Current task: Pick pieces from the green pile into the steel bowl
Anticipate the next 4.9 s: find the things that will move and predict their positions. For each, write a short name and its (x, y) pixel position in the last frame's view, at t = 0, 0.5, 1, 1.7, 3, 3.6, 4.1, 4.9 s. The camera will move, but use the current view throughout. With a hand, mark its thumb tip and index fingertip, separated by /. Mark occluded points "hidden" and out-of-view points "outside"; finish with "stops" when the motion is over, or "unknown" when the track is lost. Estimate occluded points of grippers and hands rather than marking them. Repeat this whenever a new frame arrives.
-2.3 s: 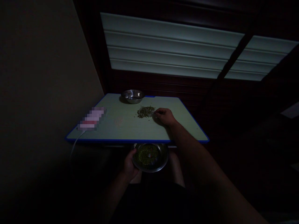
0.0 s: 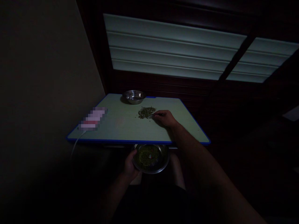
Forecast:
small clear plastic scraper: (152, 115) (151, 116) (151, 119) (154, 113) (150, 120) (149, 123) (147, 126) (145, 133)
small bunch of green beans: hidden hidden (150, 121) (150, 122) (152, 123) (150, 127) (149, 130) (147, 137)
right hand: (154, 116)/(153, 116) (155, 117)/(153, 117) (154, 119)/(153, 119) (158, 115)/(156, 112) (153, 120)/(152, 117) (152, 123)/(150, 119) (150, 125)/(148, 122) (149, 132)/(146, 129)

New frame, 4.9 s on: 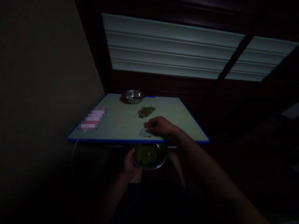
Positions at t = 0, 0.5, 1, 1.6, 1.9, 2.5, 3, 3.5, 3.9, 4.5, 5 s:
small clear plastic scraper: (145, 132) (145, 133) (145, 132) (145, 133) (145, 133) (145, 133) (145, 134) (144, 135) (145, 136) (145, 135) (154, 111)
right hand: (148, 132)/(146, 128) (148, 132)/(146, 129) (148, 132)/(146, 129) (148, 133)/(146, 129) (148, 132)/(146, 129) (148, 133)/(146, 129) (148, 133)/(146, 130) (148, 134)/(146, 130) (148, 135)/(146, 131) (149, 134)/(147, 130) (155, 112)/(155, 113)

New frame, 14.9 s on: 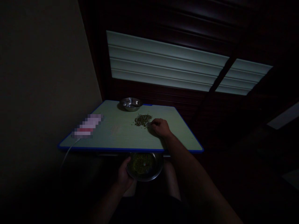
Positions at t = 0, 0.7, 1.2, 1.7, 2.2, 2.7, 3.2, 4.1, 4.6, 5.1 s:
small clear plastic scraper: (149, 124) (149, 125) (148, 125) (146, 127) (144, 130) (149, 126) (144, 132) (140, 141) (142, 144) (140, 145)
small bunch of green beans: (146, 128) (146, 128) (145, 127) (144, 129) (144, 133) (146, 132) (145, 135) (143, 147) (144, 149) hidden
right hand: (153, 125)/(150, 125) (152, 125)/(149, 125) (150, 126)/(147, 125) (149, 127)/(146, 127) (149, 128)/(147, 128) (154, 125)/(153, 123) (147, 132)/(147, 129) (142, 141)/(139, 138) (143, 143)/(140, 140) (143, 145)/(141, 141)

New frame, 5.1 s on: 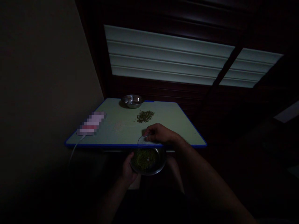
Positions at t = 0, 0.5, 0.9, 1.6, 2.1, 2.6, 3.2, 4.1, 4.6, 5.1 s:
small clear plastic scraper: (143, 141) (152, 119) (156, 115) (154, 117) (153, 117) (154, 121) (158, 120) (154, 122) stops
right hand: (146, 141)/(144, 137) (154, 120)/(154, 119) (160, 117)/(158, 116) (157, 119)/(154, 117) (158, 119)/(156, 118) (158, 120)/(157, 120) (161, 118)/(160, 119) (158, 121)/(157, 122) stops

